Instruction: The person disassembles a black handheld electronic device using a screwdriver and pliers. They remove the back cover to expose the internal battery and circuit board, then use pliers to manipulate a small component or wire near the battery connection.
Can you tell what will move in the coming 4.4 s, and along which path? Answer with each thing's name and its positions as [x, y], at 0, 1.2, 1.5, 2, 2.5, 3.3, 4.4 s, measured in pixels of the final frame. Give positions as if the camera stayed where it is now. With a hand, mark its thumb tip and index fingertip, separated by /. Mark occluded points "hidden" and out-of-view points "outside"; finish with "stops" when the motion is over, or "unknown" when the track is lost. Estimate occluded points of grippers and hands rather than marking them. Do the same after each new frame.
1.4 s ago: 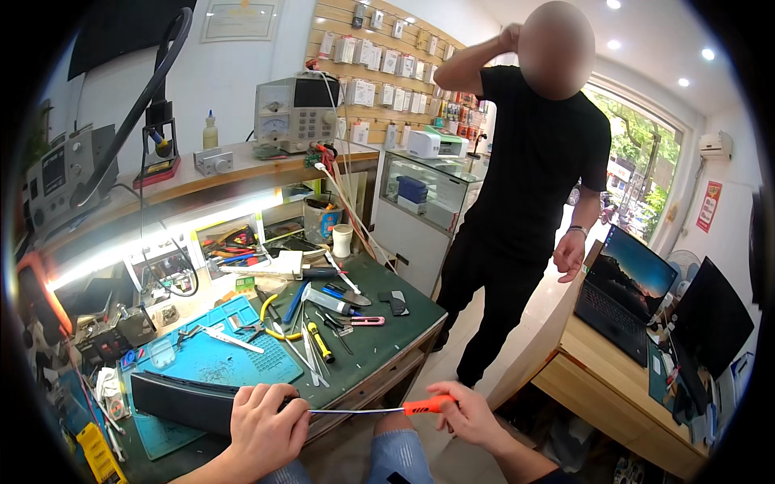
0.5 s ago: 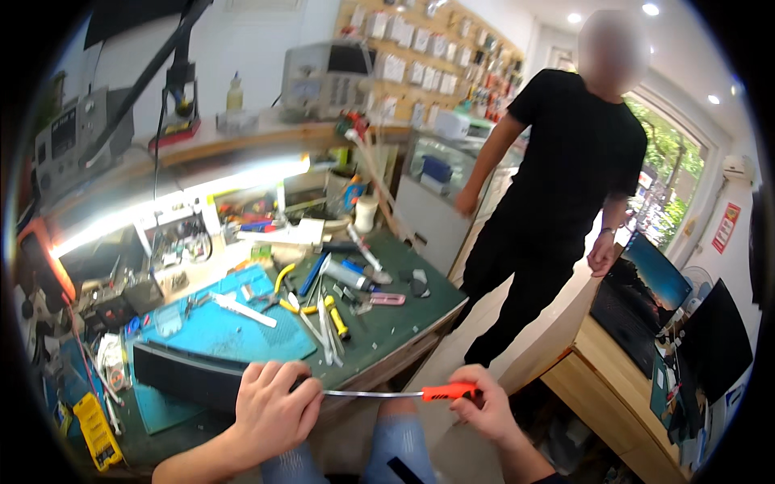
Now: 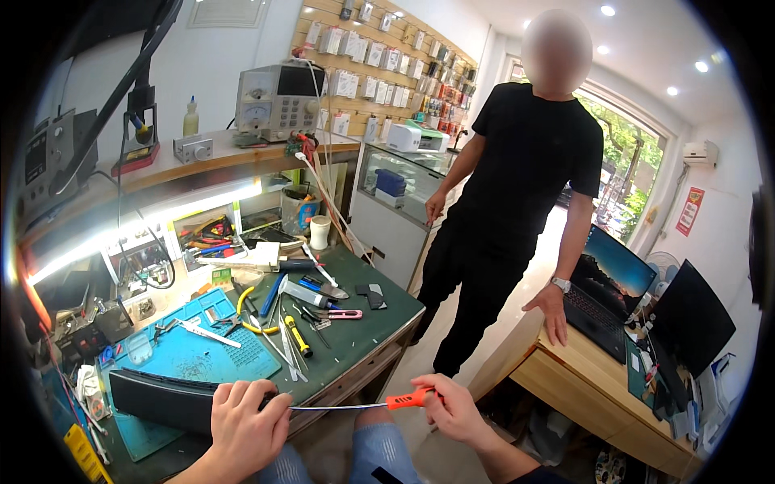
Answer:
left hand: [287, 413]/[284, 408] [289, 413]/[284, 410] [287, 413]/[292, 400] [290, 417]/[295, 403] [299, 413]/[295, 410] [299, 413]/[297, 410] [308, 422]/[306, 413]
right hand: [421, 398]/[414, 389] [426, 404]/[417, 393] [422, 405]/[416, 392] [428, 404]/[420, 394] [439, 400]/[440, 356] [444, 387]/[422, 383] [212, 385]/[226, 395]

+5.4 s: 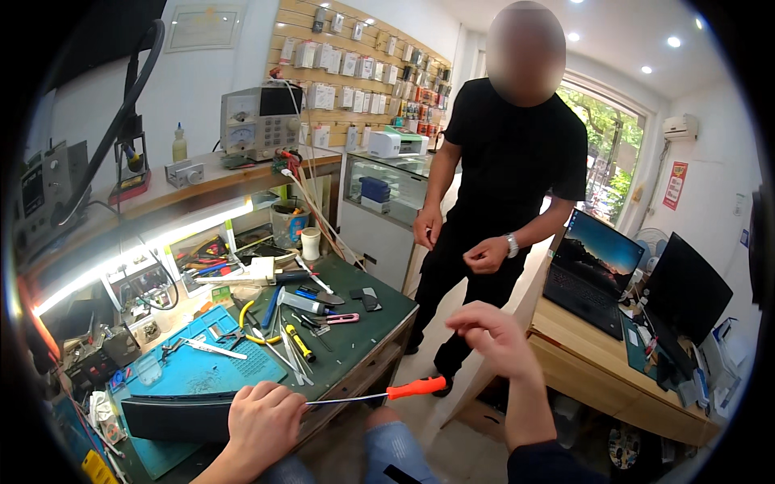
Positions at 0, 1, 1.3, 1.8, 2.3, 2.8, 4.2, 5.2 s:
left hand: [304, 409]/[299, 407] [307, 406]/[302, 403] [310, 407]/[304, 404] [310, 406]/[304, 401] [307, 407]/[302, 401] [309, 405]/[308, 398] [325, 400]/[316, 398] [320, 403]/[312, 398]
right hand: [463, 338]/[451, 329] [427, 387]/[418, 375] [441, 366]/[422, 370] [430, 391]/[425, 382] [433, 370]/[420, 368] [434, 382]/[425, 360] [431, 378]/[422, 378] [432, 371]/[420, 374]

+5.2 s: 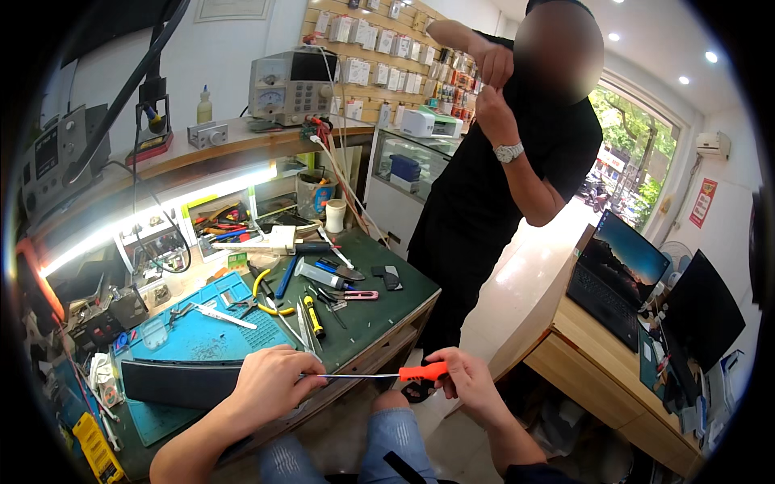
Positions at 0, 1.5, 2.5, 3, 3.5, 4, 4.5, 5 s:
orange-handled long screwdriver: [401, 374] [412, 372] [412, 354] [408, 355] [405, 363] [407, 364] [360, 409] [356, 283]
left hand: [323, 382]/[316, 376] [325, 383]/[317, 377] [321, 391]/[306, 377] [316, 402]/[291, 365] [310, 403]/[286, 362] [310, 404]/[285, 359] [310, 424]/[283, 341] [303, 423]/[284, 363]
right hand: [443, 359]/[431, 360] [450, 353]/[435, 344] [344, 379]/[344, 371] [338, 375]/[345, 371] [329, 382]/[341, 377] [331, 381]/[339, 375] [291, 383]/[294, 384] [336, 276]/[330, 272]

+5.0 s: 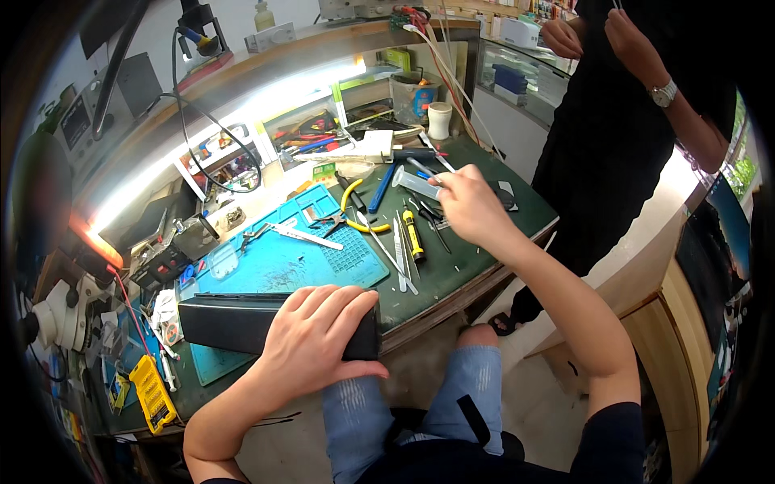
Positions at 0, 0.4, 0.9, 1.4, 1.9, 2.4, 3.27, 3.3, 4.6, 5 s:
orange-handled long screwdriver: [466, 200] [439, 220] stops
silver metal tweezers: [310, 237] [310, 237] [313, 197] [459, 335] [424, 326] [420, 322] [450, 257] [437, 245] [382, 245] [382, 245]
left hand: [384, 370]/[372, 296] [351, 361]/[351, 291] [352, 361]/[358, 288] [347, 354]/[342, 291] [345, 352]/[336, 291] [345, 353]/[337, 292] [350, 356]/[335, 296] [350, 357]/[336, 297] [275, 361]/[278, 291] [274, 377]/[273, 299]
right hand: [443, 189]/[435, 184] [360, 209]/[361, 198] [331, 203]/[305, 192] [433, 341]/[415, 310] [421, 325]/[390, 315] [413, 321]/[383, 311] [427, 259]/[403, 256] [414, 240]/[392, 239] [355, 336]/[353, 281] [352, 365]/[320, 288]

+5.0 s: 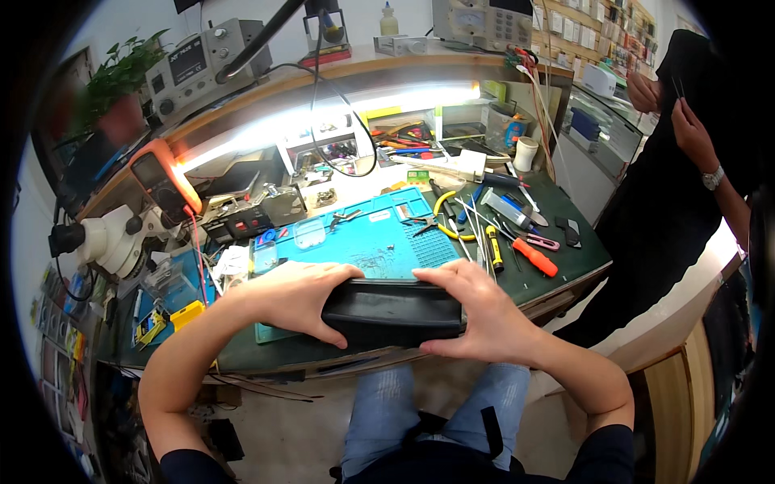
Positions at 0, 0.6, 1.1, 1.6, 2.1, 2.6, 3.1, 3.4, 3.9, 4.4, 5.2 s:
long black electronic device: [363, 309] [258, 245] [369, 274] [362, 281] [393, 283] [410, 292] [405, 302] [408, 300] [361, 287] [378, 283] [355, 279]
orange-handled long screwdriver: [515, 242] [515, 242] [515, 242] [515, 242] [512, 239] [568, 310] [528, 365] [536, 331] [511, 237] stops
left hand: [342, 347]/[358, 277] [236, 279]/[288, 223] [410, 332]/[426, 326] [405, 325]/[402, 251] [435, 349]/[449, 264] [422, 345]/[430, 273] [405, 361]/[419, 273] [412, 360]/[422, 267] [279, 249]/[258, 227] [299, 240]/[297, 236] [282, 305]/[268, 267]
right hand: [427, 347]/[419, 273] [342, 361]/[341, 250] [434, 323]/[432, 250] [414, 315]/[420, 251] [520, 253]/[522, 239] [582, 330]/[582, 314] [545, 376]/[542, 359] [555, 358]/[555, 333] [519, 258]/[522, 234] [445, 312]/[446, 290] [454, 298]/[438, 248]

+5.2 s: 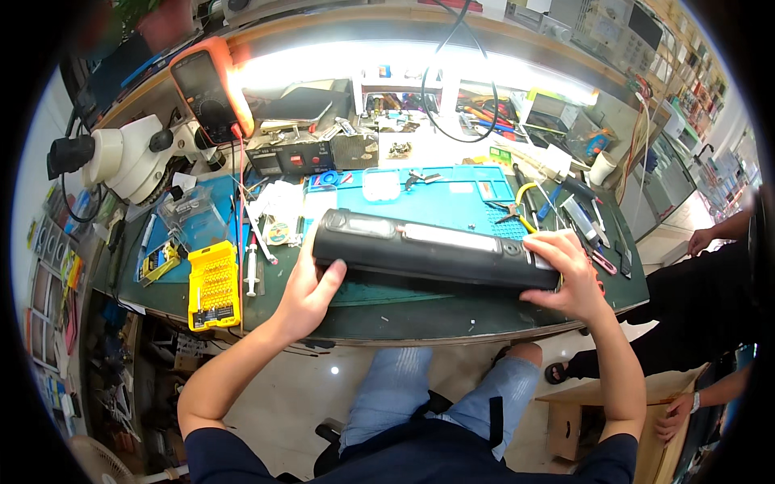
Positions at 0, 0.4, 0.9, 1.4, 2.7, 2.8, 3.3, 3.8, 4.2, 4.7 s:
long black electronic device: [436, 254] [437, 263] [434, 262] [429, 262] [471, 263] [469, 264] [485, 277] [476, 278] stops
left hand: [342, 265]/[329, 216] [339, 286]/[324, 211] [340, 289]/[338, 215] [338, 292]/[343, 219] [413, 315]/[438, 218] [443, 316]/[469, 229] [430, 311]/[457, 237] [420, 308]/[454, 237] [413, 307]/[447, 237] [394, 320]/[434, 217]
right hand: [524, 297]/[527, 243] [521, 311]/[527, 249] [529, 306]/[533, 246] [524, 311]/[526, 249] [506, 310]/[532, 237] [498, 308]/[528, 239] [494, 319]/[547, 244] [502, 322]/[516, 299] [521, 305]/[527, 279] [506, 322]/[560, 240]

